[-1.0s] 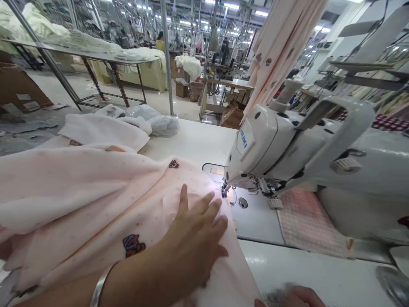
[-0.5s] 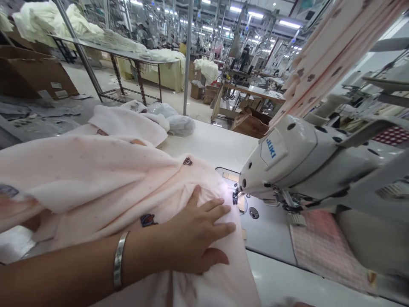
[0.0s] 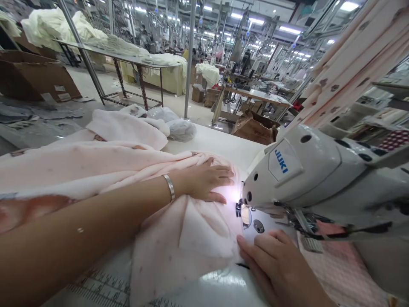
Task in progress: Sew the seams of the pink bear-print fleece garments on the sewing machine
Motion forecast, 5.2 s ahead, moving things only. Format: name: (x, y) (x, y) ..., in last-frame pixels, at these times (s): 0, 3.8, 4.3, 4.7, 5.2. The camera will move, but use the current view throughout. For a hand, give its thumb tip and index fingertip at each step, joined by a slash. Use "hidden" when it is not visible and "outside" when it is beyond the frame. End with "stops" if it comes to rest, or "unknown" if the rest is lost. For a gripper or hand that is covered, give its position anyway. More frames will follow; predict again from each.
pink bear-print fleece garment: (134, 192) (101, 215) (110, 220) (119, 211) (146, 222)
left hand: (227, 203)/(235, 187) (230, 236)/(228, 238) (247, 265)/(247, 230) (245, 246)/(244, 227) outside

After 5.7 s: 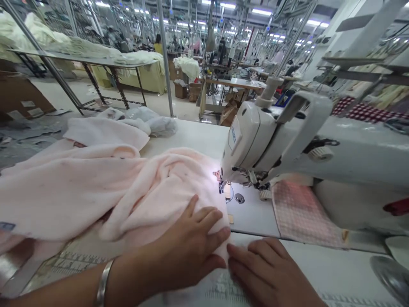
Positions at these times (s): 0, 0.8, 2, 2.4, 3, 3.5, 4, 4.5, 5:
pink bear-print fleece garment: (118, 196) (103, 181) outside hidden (75, 226) (72, 226) (81, 224) (97, 210) (116, 201)
left hand: (226, 262)/(232, 235) (217, 209)/(209, 182) unknown
right hand: (244, 270)/(232, 269) (227, 219)/(217, 213) unknown

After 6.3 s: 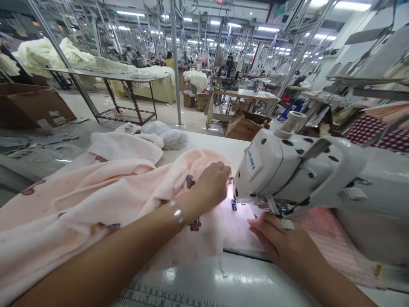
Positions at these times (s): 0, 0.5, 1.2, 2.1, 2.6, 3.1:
pink bear-print fleece garment: (125, 200) (122, 211) (126, 207) (134, 198) (134, 197) (133, 218)
left hand: (224, 184)/(228, 181) (220, 233)/(221, 242) (226, 236)/(231, 228) (228, 219)/(226, 225) (234, 215)/(229, 218) (190, 241)/(198, 226)
right hand: (256, 226)/(249, 222) (240, 249)/(237, 246) (239, 251)/(233, 248) (247, 221)/(240, 223) (249, 217)/(247, 215) (256, 218)/(255, 218)

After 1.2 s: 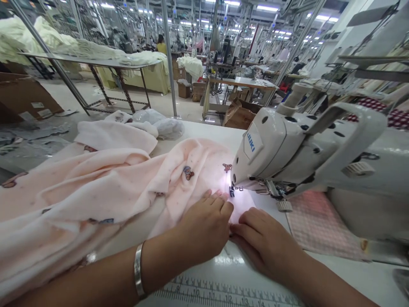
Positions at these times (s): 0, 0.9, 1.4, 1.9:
pink bear-print fleece garment: (121, 196) (130, 187) (129, 186) (130, 206)
left hand: (225, 221)/(229, 213) (227, 205)/(225, 210) (233, 201)/(228, 205) (189, 227)/(197, 213)
right hand: (237, 235)/(232, 232) (246, 206)/(238, 209) (247, 202)/(245, 201) (254, 203)/(253, 204)

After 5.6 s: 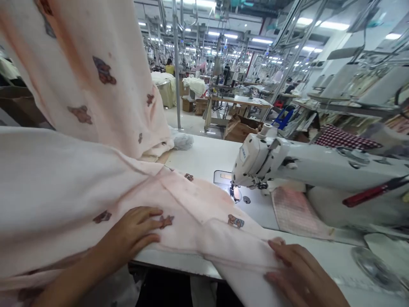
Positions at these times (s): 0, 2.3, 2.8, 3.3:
pink bear-print fleece garment: (134, 205) hidden (113, 244) (181, 217)

